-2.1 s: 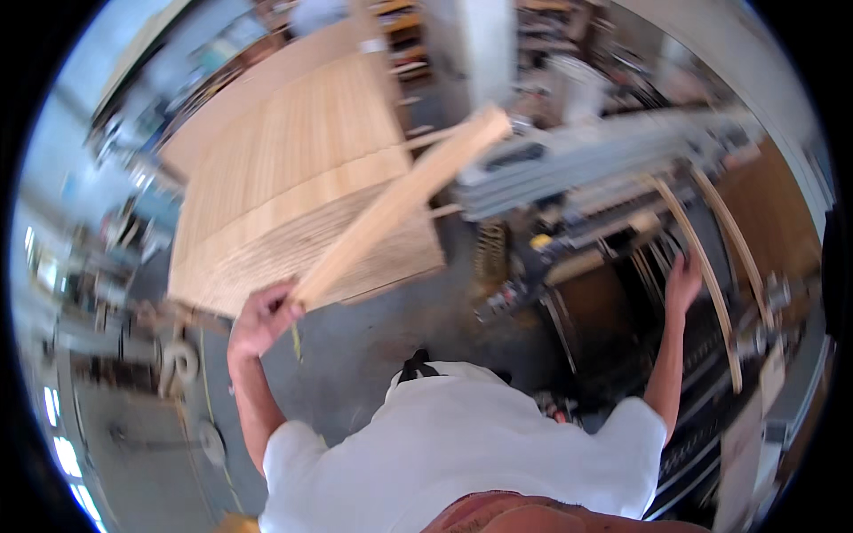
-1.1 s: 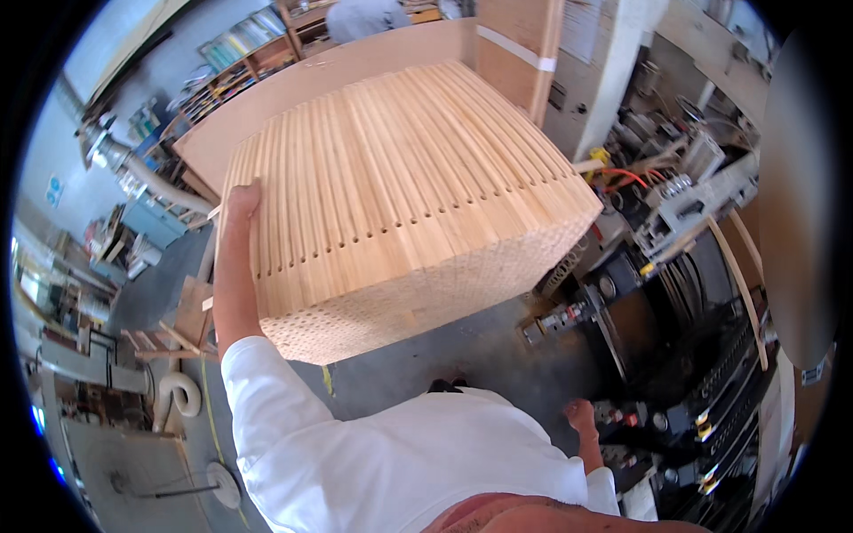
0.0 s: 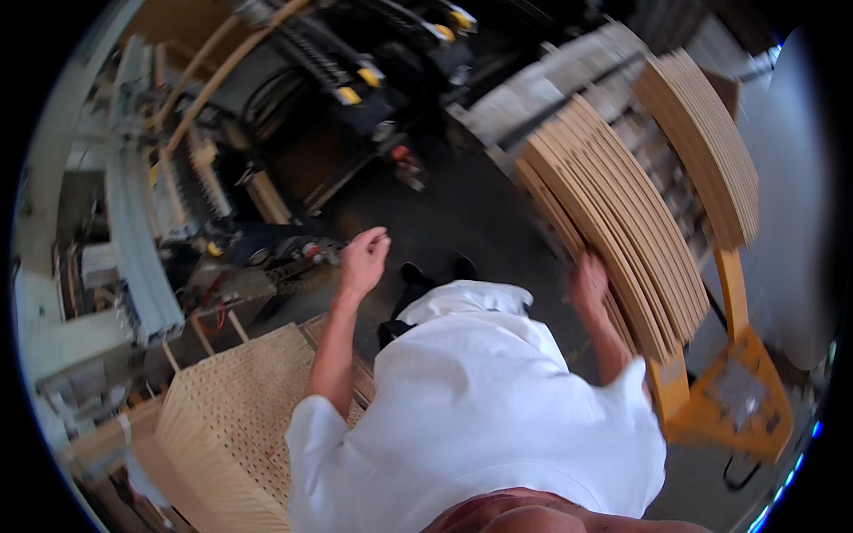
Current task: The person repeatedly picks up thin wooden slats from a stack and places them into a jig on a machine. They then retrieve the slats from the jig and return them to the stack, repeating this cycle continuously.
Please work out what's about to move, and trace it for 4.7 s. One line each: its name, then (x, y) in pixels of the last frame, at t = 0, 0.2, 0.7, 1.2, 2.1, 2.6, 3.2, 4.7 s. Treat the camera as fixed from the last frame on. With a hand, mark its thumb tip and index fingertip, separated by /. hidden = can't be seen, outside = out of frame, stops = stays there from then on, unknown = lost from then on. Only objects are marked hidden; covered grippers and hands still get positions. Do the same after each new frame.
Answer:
curved wooden slat: (227, 67) (227, 67) (227, 70) (262, 123) (280, 264) (286, 270) (226, 403) hidden
curved wooden slat: (576, 247) (580, 254) (506, 189) (296, 69) (227, 77) (227, 75) (222, 76) hidden
left hand: (384, 240)/(381, 230) (355, 194)/(352, 186) (233, 92)/(218, 83) (279, 123)/(268, 119) (304, 281)/(293, 282) (310, 286)/(298, 285) (290, 442)/(287, 448) outside
right hand: (576, 268)/(583, 246) (589, 277)/(594, 256) (521, 223)/(519, 195) (312, 67)/(295, 60) (228, 78)/(225, 77) (227, 78)/(224, 78) (216, 86)/(212, 76) (393, 237)/(388, 226)

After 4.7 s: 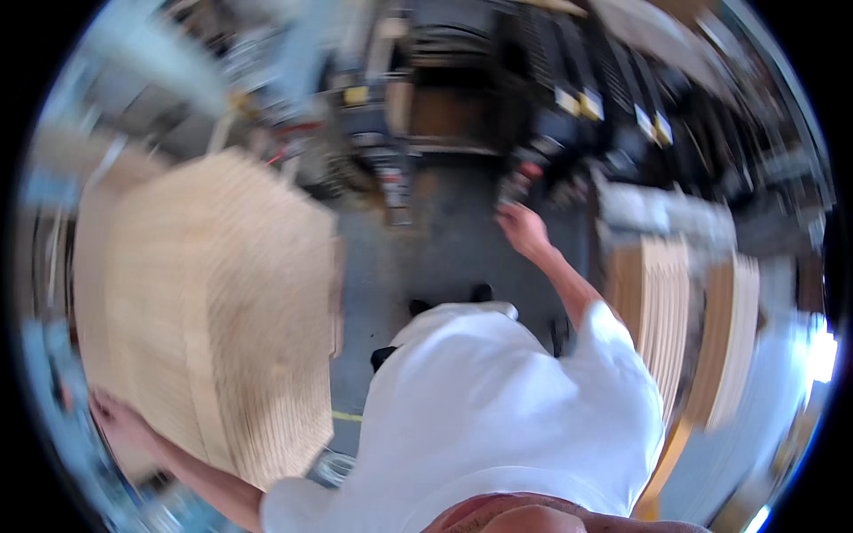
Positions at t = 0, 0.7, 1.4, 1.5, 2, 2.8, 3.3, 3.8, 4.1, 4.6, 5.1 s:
curved wooden slat: hidden outside outside (470, 3) (462, 95) (430, 138) (412, 157) (199, 318) (174, 481) (175, 465) hidden
curved wooden slat: hidden (599, 346) (610, 256) (610, 209) (508, 28) outside (463, 1) outside outside stops
left hand: (102, 378)/(95, 373) (508, 184)/(508, 176) (462, 12)/outside (464, 15)/(463, 2) (473, 114)/(476, 102) (430, 170)/(417, 157) (423, 170)/(404, 165) (253, 379)/(235, 376) (188, 485)/(192, 485) (173, 457)/(181, 464) (118, 428)/(117, 432)
right hand: (504, 220)/(504, 209) (591, 355)/(605, 342) (606, 272)/(619, 246) (612, 224)/(620, 200) (512, 34)/(498, 22) (459, 3)/(459, 1) (460, 1)/outside outside (388, 83)/(384, 77) (430, 202)/(429, 195) (482, 219)/(482, 209)

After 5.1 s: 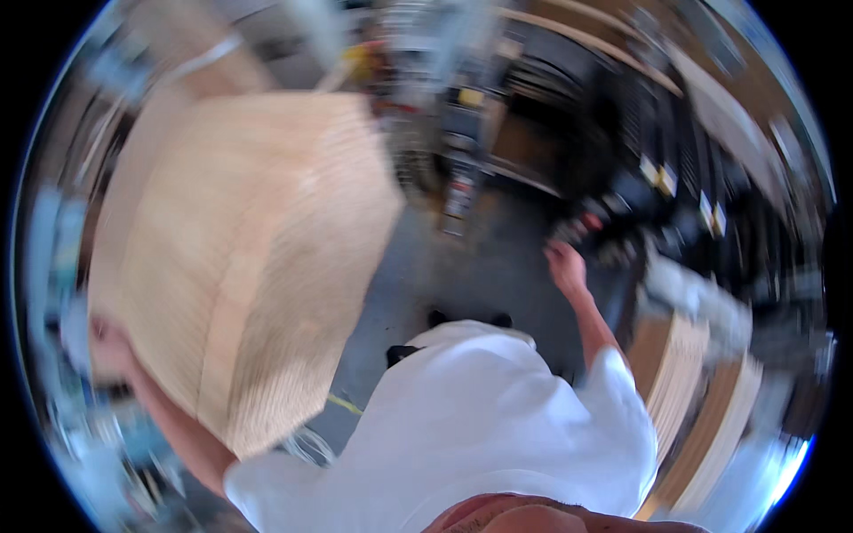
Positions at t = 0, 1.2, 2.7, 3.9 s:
curved wooden slat: (597, 43) (597, 43) (566, 145) (520, 180)
curved wooden slat: hidden (591, 417) (574, 50) (572, 49)
left hand: (102, 335)/(100, 338) (586, 111)/(585, 106) (531, 194)/(524, 179) (498, 224)/(483, 209)
right hand: (542, 252)/(543, 243) (584, 425)/(592, 420) (583, 54)/(577, 50) (579, 50)/(576, 48)

